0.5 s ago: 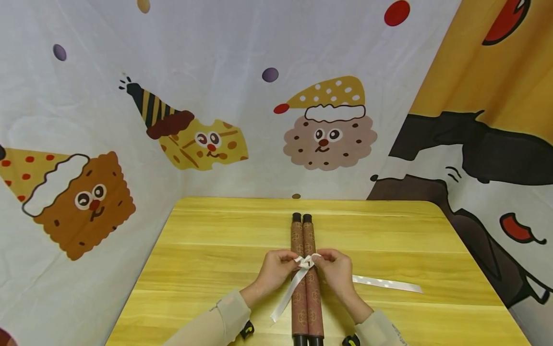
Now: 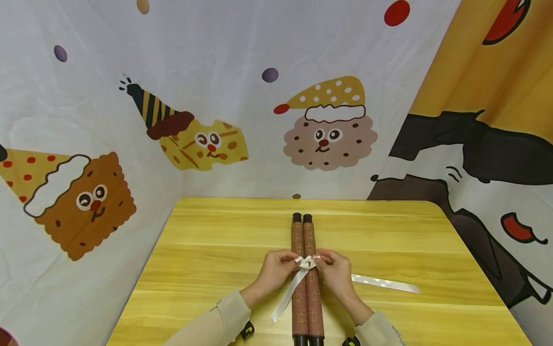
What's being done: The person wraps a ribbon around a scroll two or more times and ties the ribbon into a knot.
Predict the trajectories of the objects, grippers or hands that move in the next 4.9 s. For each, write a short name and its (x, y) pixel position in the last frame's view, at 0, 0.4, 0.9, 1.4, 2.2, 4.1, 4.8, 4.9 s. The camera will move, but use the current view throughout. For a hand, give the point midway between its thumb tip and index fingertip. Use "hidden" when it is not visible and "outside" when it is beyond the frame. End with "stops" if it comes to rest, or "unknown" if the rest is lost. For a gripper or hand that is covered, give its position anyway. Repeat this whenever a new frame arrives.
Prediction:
right hand: (317, 256) (321, 256) (322, 256) (320, 257) (318, 258) (311, 259) (305, 257) (304, 258)

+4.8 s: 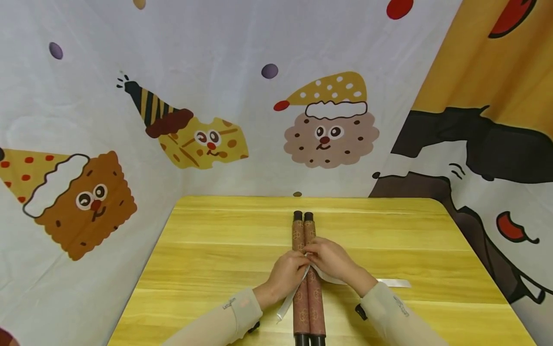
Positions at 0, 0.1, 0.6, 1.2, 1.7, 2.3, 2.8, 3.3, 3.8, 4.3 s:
left hand: (312, 265) (312, 265) (306, 269) (300, 271) (295, 271) (293, 267) (293, 267) (292, 265) (289, 264) unknown
right hand: (306, 255) (306, 256) (307, 255) (317, 244) (325, 244) (325, 248) (320, 250) (324, 252) (329, 254) unknown

